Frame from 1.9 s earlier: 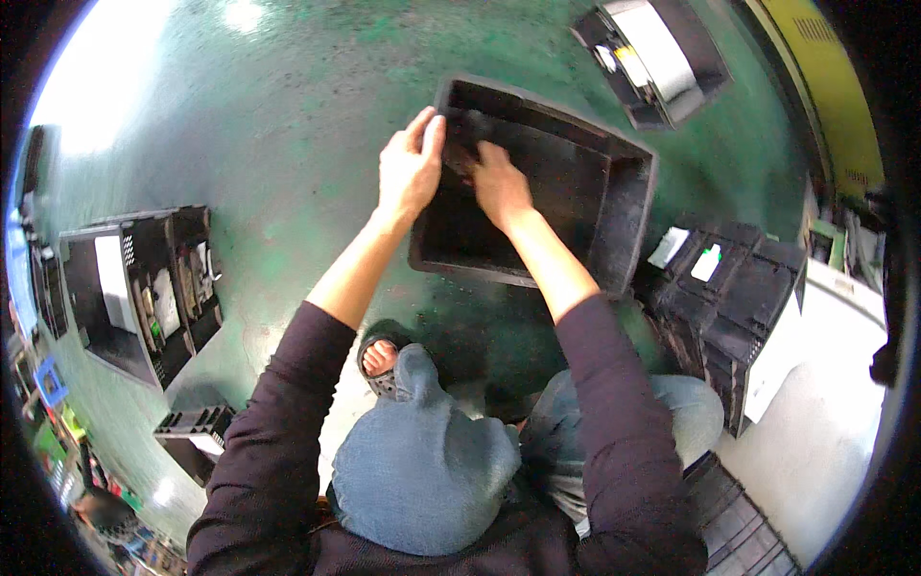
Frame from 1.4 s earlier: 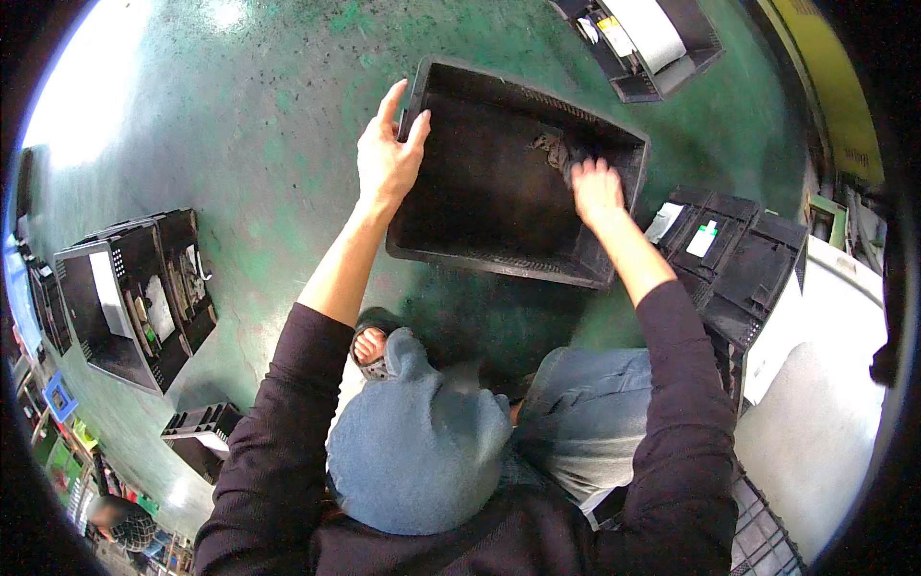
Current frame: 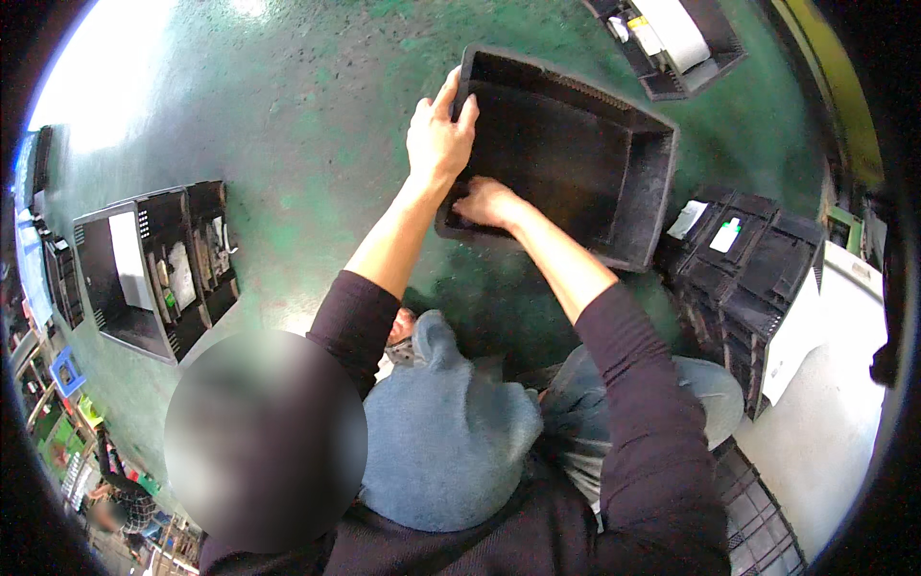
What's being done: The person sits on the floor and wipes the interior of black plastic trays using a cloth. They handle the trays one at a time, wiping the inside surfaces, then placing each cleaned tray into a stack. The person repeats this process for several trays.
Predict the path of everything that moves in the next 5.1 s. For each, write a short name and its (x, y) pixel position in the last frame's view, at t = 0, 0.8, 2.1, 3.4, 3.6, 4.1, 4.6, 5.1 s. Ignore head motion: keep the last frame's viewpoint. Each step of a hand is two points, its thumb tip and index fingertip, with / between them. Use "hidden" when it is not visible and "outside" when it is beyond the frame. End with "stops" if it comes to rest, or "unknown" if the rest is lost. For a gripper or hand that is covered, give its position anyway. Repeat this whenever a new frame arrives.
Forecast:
black plastic tray: (558, 161) (525, 112) (522, 107) (531, 103) (524, 42) (510, 139) (565, 83) (508, 79)
gray cloth rag: (460, 202) (602, 166) (464, 188) (850, 287) (865, 358) (816, 323) (801, 364) (744, 276)
left hand: (472, 103)/(454, 73) (473, 128)/(414, 78) (446, 97)/(420, 74) (536, 226)/(537, 200) (511, 33)/(496, 20) (367, 118)/(405, 114) (524, 32)/(497, 74) (523, 206)/(510, 178)
right hand: (449, 207)/(455, 199) (644, 148)/(649, 149) (499, 203)/(498, 201) (876, 321)/(872, 291) unknown

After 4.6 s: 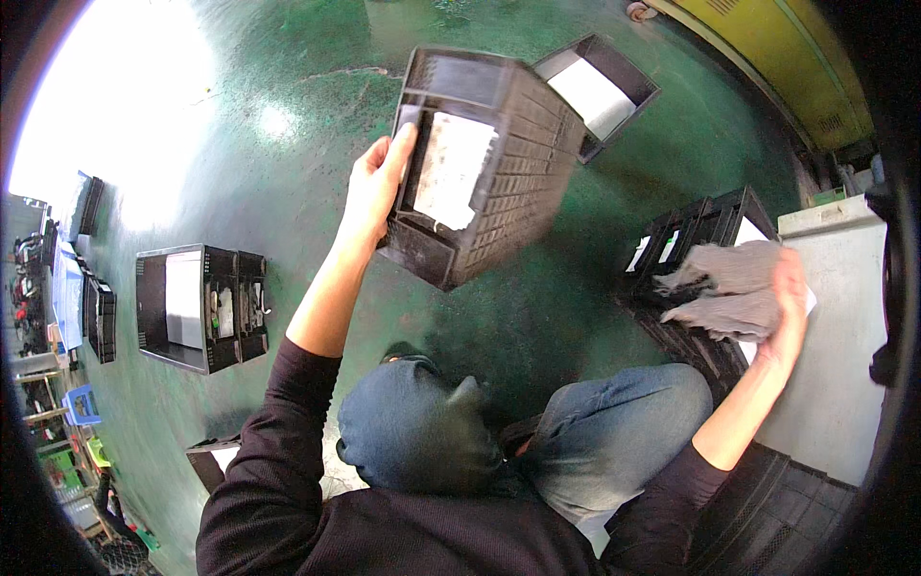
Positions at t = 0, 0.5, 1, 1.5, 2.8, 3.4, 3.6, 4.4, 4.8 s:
black plastic tray: (478, 166) (452, 175) (447, 182) (447, 182) (447, 182) (447, 182) (440, 188) (171, 309) (160, 315)
gray cloth rag: (727, 291) (631, 246) (626, 285) (528, 322) (358, 370) (358, 373) (352, 374) (307, 411) (271, 380)
white paper sheet: (757, 245) (757, 245) (757, 245) (795, 320) (439, 197) (439, 196) (149, 301) stops
left hand: (409, 139)/(410, 164) (466, 258)/(451, 237) (620, 280)/(625, 276) (543, 319)/(532, 311) (349, 379)/(349, 383) (354, 384)/(353, 390) (346, 378)/(344, 387) (283, 388)/(280, 393) (243, 360)/(249, 375)
right hand: (746, 257)/(741, 250) (685, 279)/(684, 277) (738, 283)/(743, 261) (824, 326)/(832, 328) (455, 260)/(431, 213) (481, 235)/(442, 203) (497, 194)/(506, 158) (182, 238)/(161, 218) (151, 256)/(140, 230)

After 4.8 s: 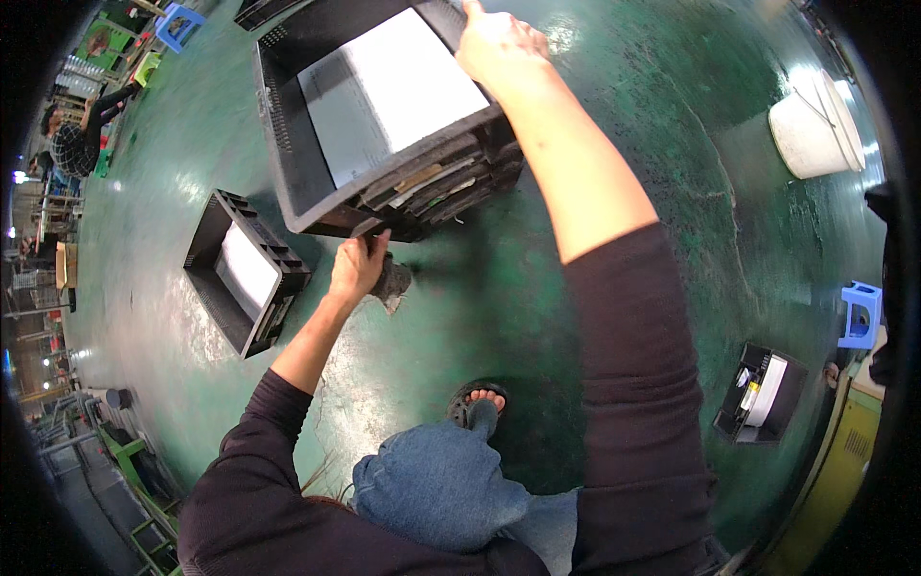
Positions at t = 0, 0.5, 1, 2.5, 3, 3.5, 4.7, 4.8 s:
gray cloth rag: (391, 282) (386, 279) (369, 327) hidden (535, 428) (548, 437) (614, 364) (642, 340)
black plastic tray with yellow label: (760, 393) (760, 393) (760, 393) (760, 393) (760, 393) (634, 350) (725, 426) (707, 402)
white paper sheet: (767, 390) (767, 390) (767, 390) outside outside stops
left hand: (390, 234)/(374, 245) (382, 230)/(369, 228) (391, 311)/(384, 301) (547, 420)/(540, 416) (562, 426)/(567, 411) (574, 428)/(569, 428) (686, 306)/(691, 253) (685, 319)/(691, 252)
right hand: (458, 43)/(476, 1) (444, 36)/outside (671, 153)/(698, 143) unknown

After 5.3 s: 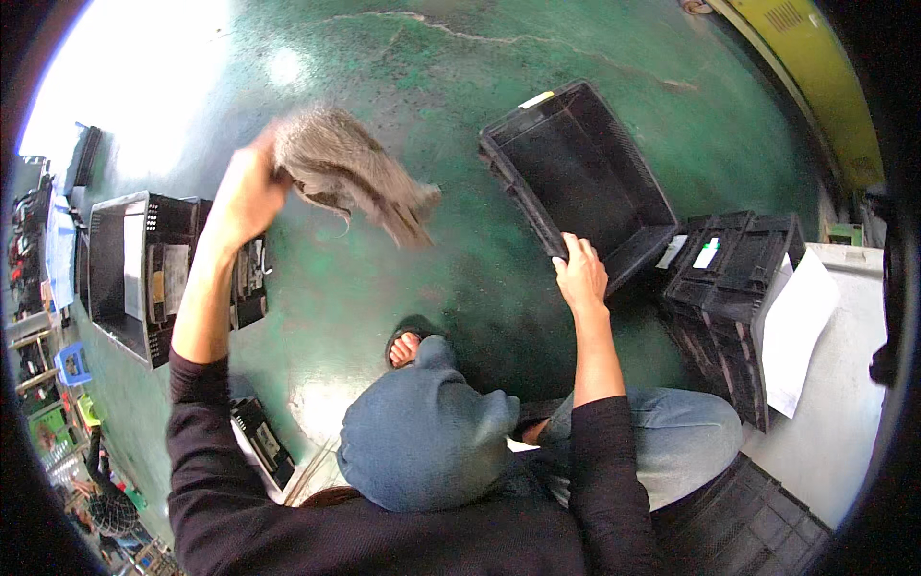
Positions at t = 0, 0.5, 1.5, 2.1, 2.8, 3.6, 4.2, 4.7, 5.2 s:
gray cloth rag: (353, 170) (430, 144) (566, 200) (597, 201) (491, 214) (484, 237) (593, 273) (488, 201) (410, 263)
black plastic tray with yellow label: (578, 187) (563, 196) (558, 200) (559, 197) (557, 189) (559, 194) (561, 194) (501, 211) (496, 218)
left hand: (279, 191)/(294, 146) (431, 41)/(451, 58) (490, 151)/(483, 122) (490, 150)/(483, 123) (492, 145)/(483, 121) (496, 143)/(486, 120) (496, 140)/(487, 118) (477, 135)/(444, 90) (441, 201)/(434, 167)
right hand: (559, 260)/(570, 237) (564, 270)/(566, 227) (589, 196)/(589, 198) (610, 197)/(611, 194) (484, 216)/(483, 214) (485, 242)/(492, 248) (594, 285)/(592, 282) (501, 229)/(509, 221) (408, 273)/(414, 282)

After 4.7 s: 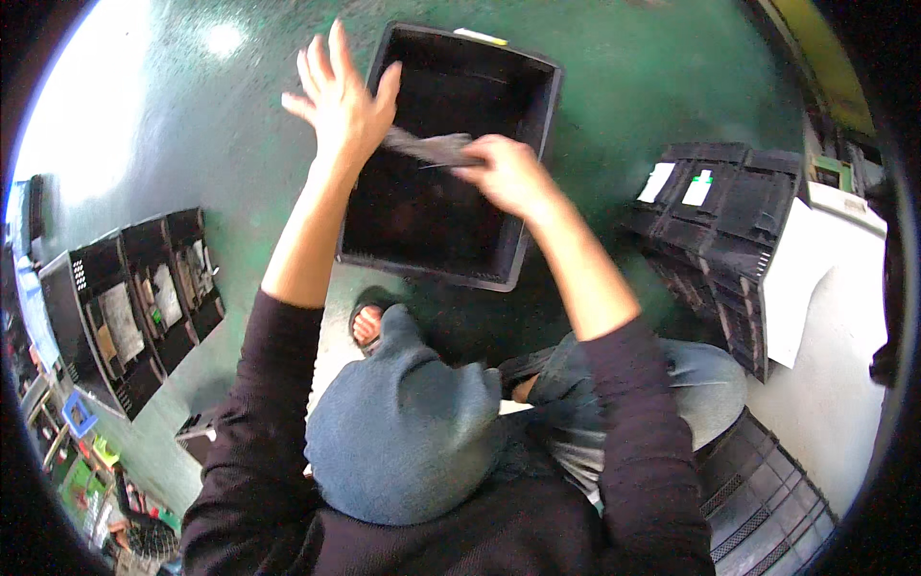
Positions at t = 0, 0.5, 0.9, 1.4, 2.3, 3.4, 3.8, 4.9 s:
gray cloth rag: (432, 147) (356, 230) (487, 220) (494, 243) (517, 183) (797, 168) (801, 159) (721, 277)
black plastic tray with yellow label: (449, 156) (446, 165) (457, 158) (460, 157) (469, 170) (473, 56) (468, 132) (468, 72)
left hand: (406, 71)/(355, 27) (376, 155)/(363, 117) (383, 164)/(376, 119) (376, 164)/(371, 121) (383, 171)/(381, 126) (246, 63)/(318, 40) (328, 128)/(373, 126) (616, 179)/(610, 168)
right hand: (451, 177)/(461, 165) (355, 243)/(365, 249) (505, 199)/(500, 195) (517, 275)/(507, 272) (501, 221)/(506, 214) (831, 151)/(831, 132) (864, 201)/(871, 177) (748, 256)/(768, 195)

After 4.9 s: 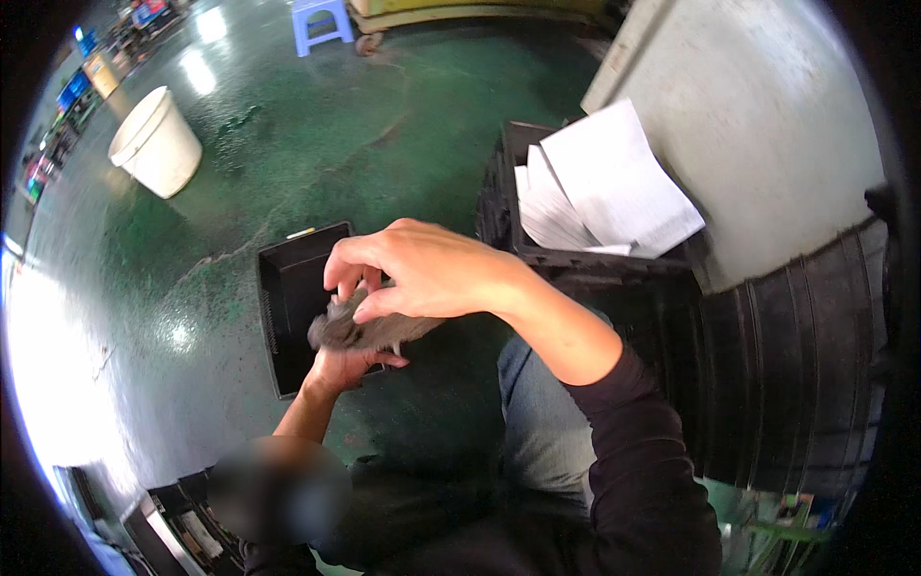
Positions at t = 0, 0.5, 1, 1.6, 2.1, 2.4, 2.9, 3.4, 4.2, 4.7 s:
gray cloth rag: (368, 325) (371, 397) (326, 446) (313, 497) (316, 518) (324, 538) (323, 575) (274, 564) (276, 569) (297, 543)
black plastic tray with yellow label: (309, 300) (318, 312) (318, 312) (318, 312) (318, 312) (317, 320) (101, 481) (162, 552) outside (139, 562)
white paper sheet: (619, 176) (624, 184) (320, 205) (251, 347) (216, 373) hidden hidden hidden hidden hidden
left hand: (360, 313)/(380, 300) (365, 389)/(374, 398) (320, 445)/(330, 449) (309, 495)/(320, 498) (316, 514)/(328, 516) (305, 528)/(330, 529) (298, 567)/(284, 562) (250, 563)/(245, 575) (255, 565)/outside (284, 535)/(283, 536)
right hand: (379, 297)/(359, 262) (679, 192)/(696, 186) (333, 239)/(338, 221) (316, 336)/(324, 307) (324, 336)/(329, 298) (332, 408)/(323, 375) (190, 493)/(158, 480) (198, 558)/(185, 569) (150, 552)/(128, 556) (383, 265)/(373, 245)

